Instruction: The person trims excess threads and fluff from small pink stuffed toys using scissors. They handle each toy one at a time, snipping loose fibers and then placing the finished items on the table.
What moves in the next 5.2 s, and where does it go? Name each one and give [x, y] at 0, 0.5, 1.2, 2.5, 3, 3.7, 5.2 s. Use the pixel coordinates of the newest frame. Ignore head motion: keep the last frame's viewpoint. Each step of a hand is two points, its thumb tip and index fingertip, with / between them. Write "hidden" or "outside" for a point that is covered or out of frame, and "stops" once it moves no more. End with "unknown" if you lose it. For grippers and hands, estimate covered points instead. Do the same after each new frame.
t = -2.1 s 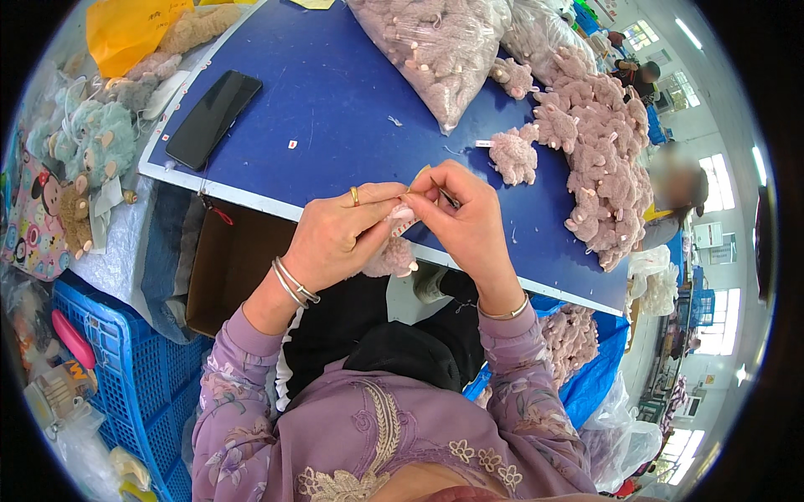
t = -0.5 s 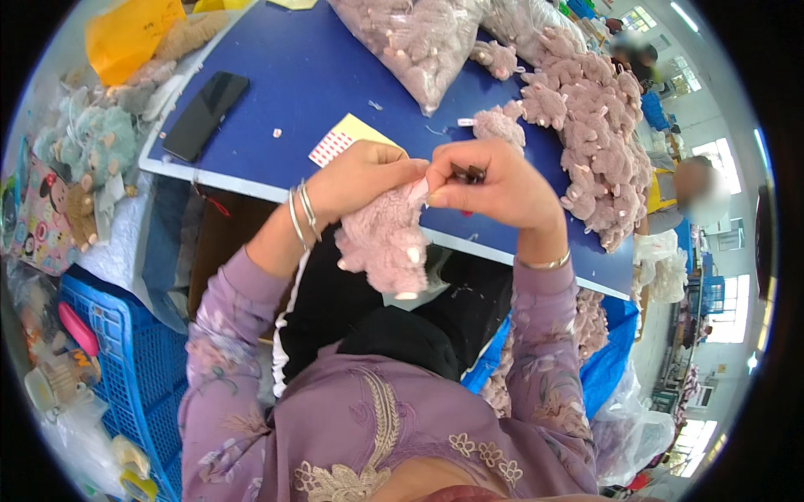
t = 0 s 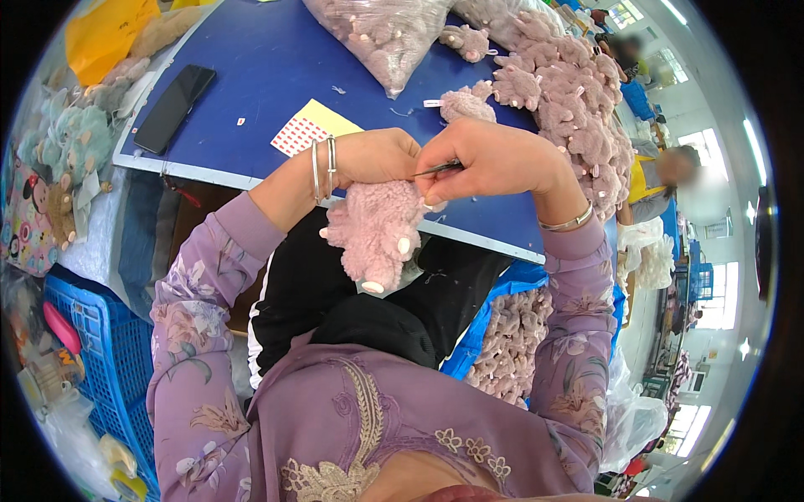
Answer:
small dark scissors with pink cord: [440, 168] [460, 187] [552, 182] hidden hidden [499, 118] [509, 119]
small pink stuffed toy: [377, 232] [391, 239] [418, 228] [600, 240] [613, 242] stops
small pink stuffed toy: [466, 107] [466, 107] [466, 107] [466, 107] [477, 114] [465, 119] [457, 146]
left hand: [431, 184]/[422, 193] [446, 207]/[448, 204] [475, 176]/[459, 192] [476, 151]/[472, 165] [475, 105]/[471, 121] [462, 130]/[461, 81] [461, 134]/[475, 126]
right hand: [436, 200]/[436, 194] [457, 210]/[455, 205] [532, 172]/[521, 184] [622, 241]/[617, 242] [629, 253]/[616, 254] [483, 122]/[480, 126] [497, 119]/[496, 127]

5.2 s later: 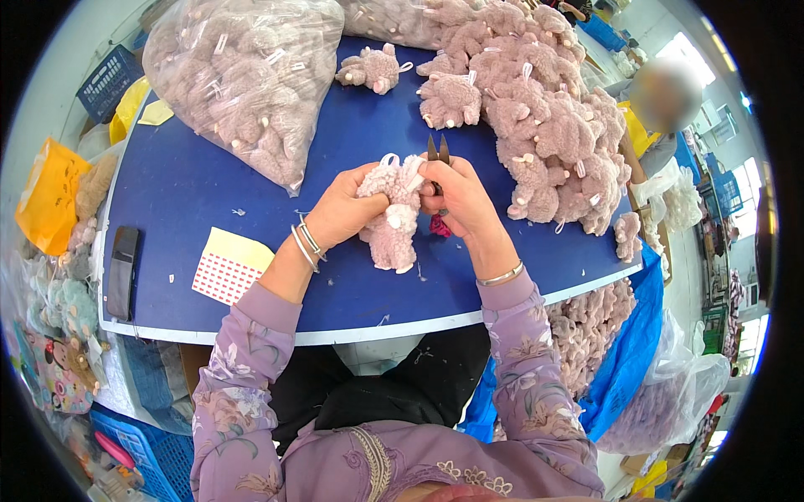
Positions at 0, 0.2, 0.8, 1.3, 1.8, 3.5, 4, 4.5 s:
small dark scissors with pink cord: [437, 159] [437, 160] [424, 172] hidden hidden hidden [522, 193] [462, 181]
small pink stuffed toy: [393, 211] [391, 216] [385, 185] [422, 168] [418, 167] [617, 396] hidden hidden
small pink stuffed toy: [533, 190] [533, 190] [533, 190] [533, 190] [533, 190] [527, 184] [508, 185] [396, 188]
left hand: [387, 201]/[403, 182] [389, 205]/[407, 186] [364, 151]/[378, 154] [383, 168]/[381, 155] [370, 153]/[376, 144] [389, 173]/[392, 190] [406, 189]/[407, 186] [397, 187]/[399, 180]
right hand: [421, 167]/[423, 178] [419, 165]/[422, 179] [398, 176]/[409, 155] [435, 150]/[418, 143] [433, 154]/[416, 153] [504, 201]/[523, 177] [500, 192]/[508, 180] [435, 184]/[428, 180]

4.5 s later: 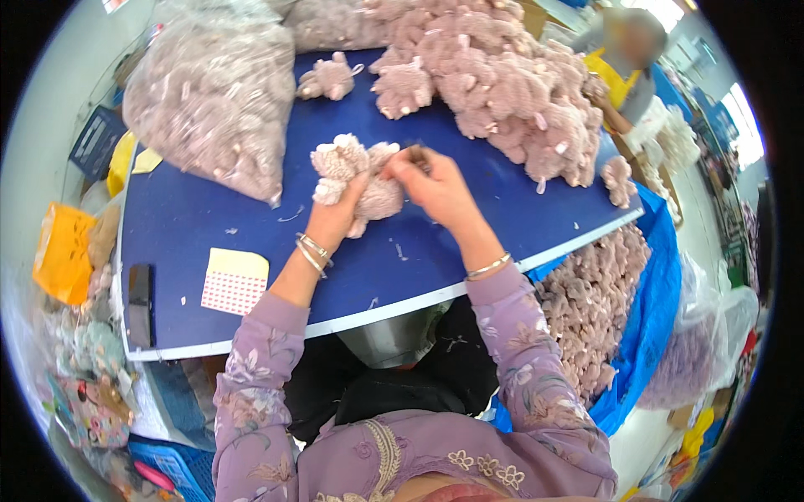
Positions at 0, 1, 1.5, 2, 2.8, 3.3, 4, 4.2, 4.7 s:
small dark scissors with pink cord: [418, 159] [399, 169] [410, 174] [420, 179] [420, 166] [424, 169] [440, 158] [453, 158] [473, 154]
small pink stuffed toy: [618, 181] [618, 181] [622, 177] [602, 80] hidden hidden hidden hidden hidden
small pink stuffed toy: [357, 179] [346, 166] [359, 172] [358, 169] [386, 198] [393, 207] [405, 190] [398, 191] [411, 184]
left hand: [362, 179]/[365, 174] [328, 169]/[332, 154] [331, 171]/[336, 158] [355, 176]/[355, 160] [385, 193]/[356, 145] [354, 163]/[365, 183] [367, 168]/[376, 170] [379, 181]/[376, 171] [365, 175]/[374, 164]
right hand: [392, 168]/[388, 166] [386, 168]/[387, 176] [613, 192]/[619, 191] [406, 181]/[403, 178] [387, 192]/[397, 170] [389, 194]/[396, 179] [420, 167]/[409, 159] [422, 164]/[423, 155] [445, 158]/[441, 164]

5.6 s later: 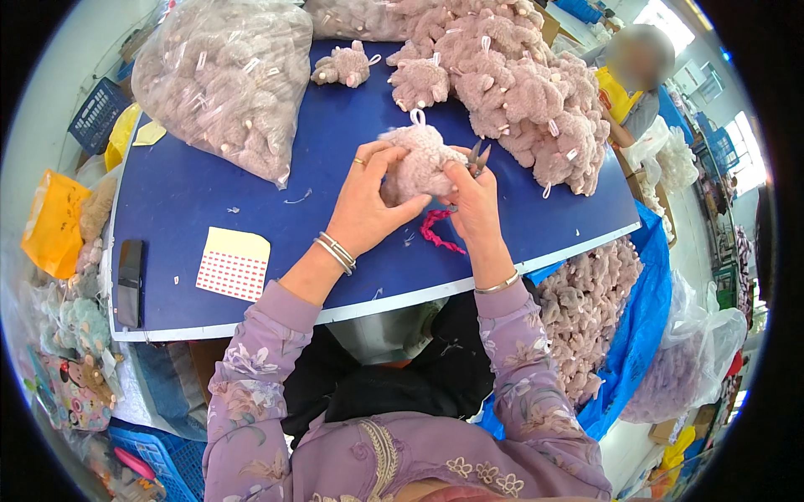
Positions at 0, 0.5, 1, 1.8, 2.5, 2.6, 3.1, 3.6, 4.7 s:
small dark scissors with pink cord: [477, 159] [447, 167] [449, 164] hidden hidden hidden [468, 169] [457, 184] [459, 185]
small pink stuffed toy: [417, 163] [395, 169] [394, 176] [650, 260] hidden hidden hidden hidden hidden
small pink stuffed toy: hidden hidden hidden [539, 157] [421, 166] [414, 173] [417, 160] [410, 180] [414, 184]
left hand: [412, 196]/[401, 153] [374, 165]/[395, 163] [390, 165]/[405, 175] [386, 166]/[404, 178] [403, 177]/[384, 139] [403, 178]/[388, 143] [395, 178]/[387, 165] [405, 187]/[407, 159] [389, 204]/[387, 199]
right hand: [446, 161]/[440, 153] [421, 172]/[417, 163] [429, 168]/[427, 182] [529, 152]/[557, 138] [444, 160]/[428, 181] [438, 162]/[420, 181] [436, 174]/[441, 152] [428, 197]/[427, 180] [441, 187]/[442, 166]

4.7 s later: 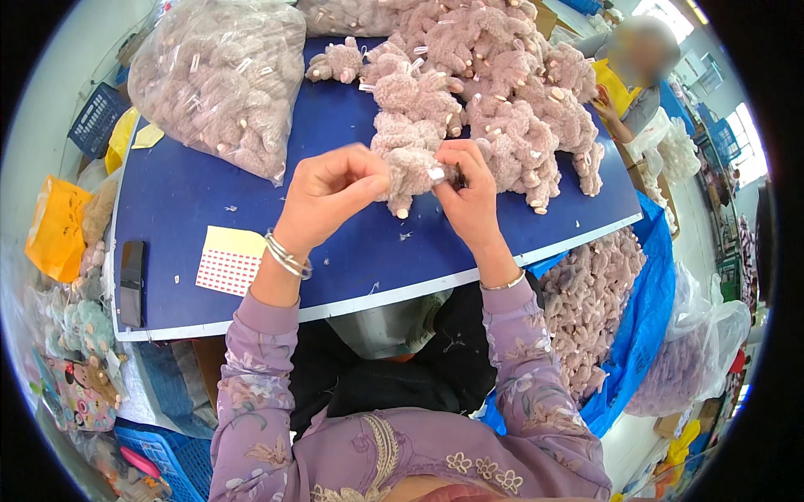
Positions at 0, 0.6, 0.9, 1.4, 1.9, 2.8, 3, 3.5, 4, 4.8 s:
small dark scissors with pink cord: [455, 177] [446, 189] [452, 186] [455, 188] [449, 201] [434, 213] [433, 208] [484, 159] [480, 162] [483, 154]
small pink stuffed toy: [408, 177] [409, 181] [410, 179] [409, 177] [405, 196] [421, 176] [424, 177] [423, 184] [439, 194] [399, 169]
left hand: [383, 197]/[381, 192] [394, 184]/[393, 177] [384, 176]/[386, 172] [389, 180]/[386, 164] [396, 180]/[396, 187] [394, 177]/[393, 182] [398, 184]/[397, 188] [400, 183]/[400, 188] [398, 261]/[395, 256] [375, 158]/[394, 168]
right hand: [437, 179]/[437, 159] [428, 186]/[425, 167] [432, 184]/[432, 164] [435, 182]/[434, 167] [427, 191]/[423, 182] [427, 189]/[414, 219] [431, 185]/[420, 221] [471, 173]/[460, 178] [464, 169]/[454, 164] [460, 152]/[452, 160]

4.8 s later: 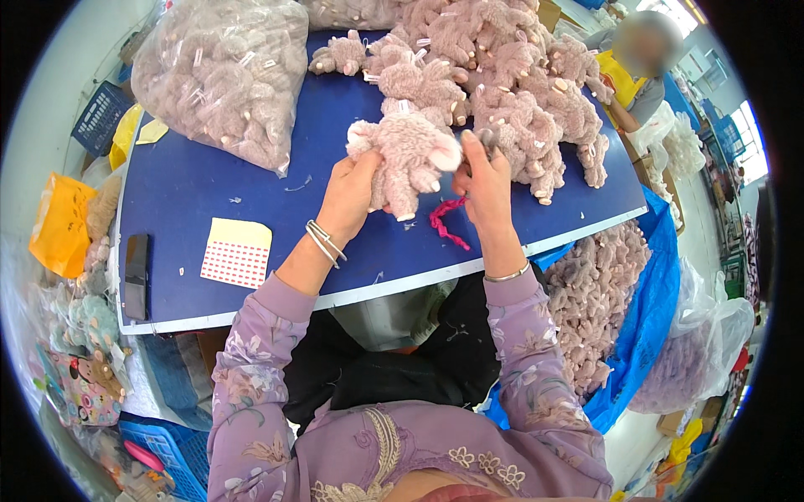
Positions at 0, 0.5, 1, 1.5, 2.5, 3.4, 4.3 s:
small dark scissors with pink cord: [486, 146] [463, 158] [472, 155] [474, 153] [481, 153] [448, 160] [444, 167]
small pink stuffed toy: [402, 161] [407, 154] [408, 158] [413, 150] [421, 174] [421, 208] [416, 212]
left hand: [378, 149]/[397, 159] [391, 152]/[370, 145] [382, 150]/[365, 167] [396, 165]/[374, 176] [398, 172]/[386, 174] [412, 184]/[405, 179] [406, 177]/[403, 175]
right hand: [463, 143]/[455, 152] [433, 163]/[438, 152] [441, 157]/[443, 151] [445, 153]/[446, 150] [462, 145]/[457, 166] [427, 174]/[422, 172] [421, 185]/[423, 178]

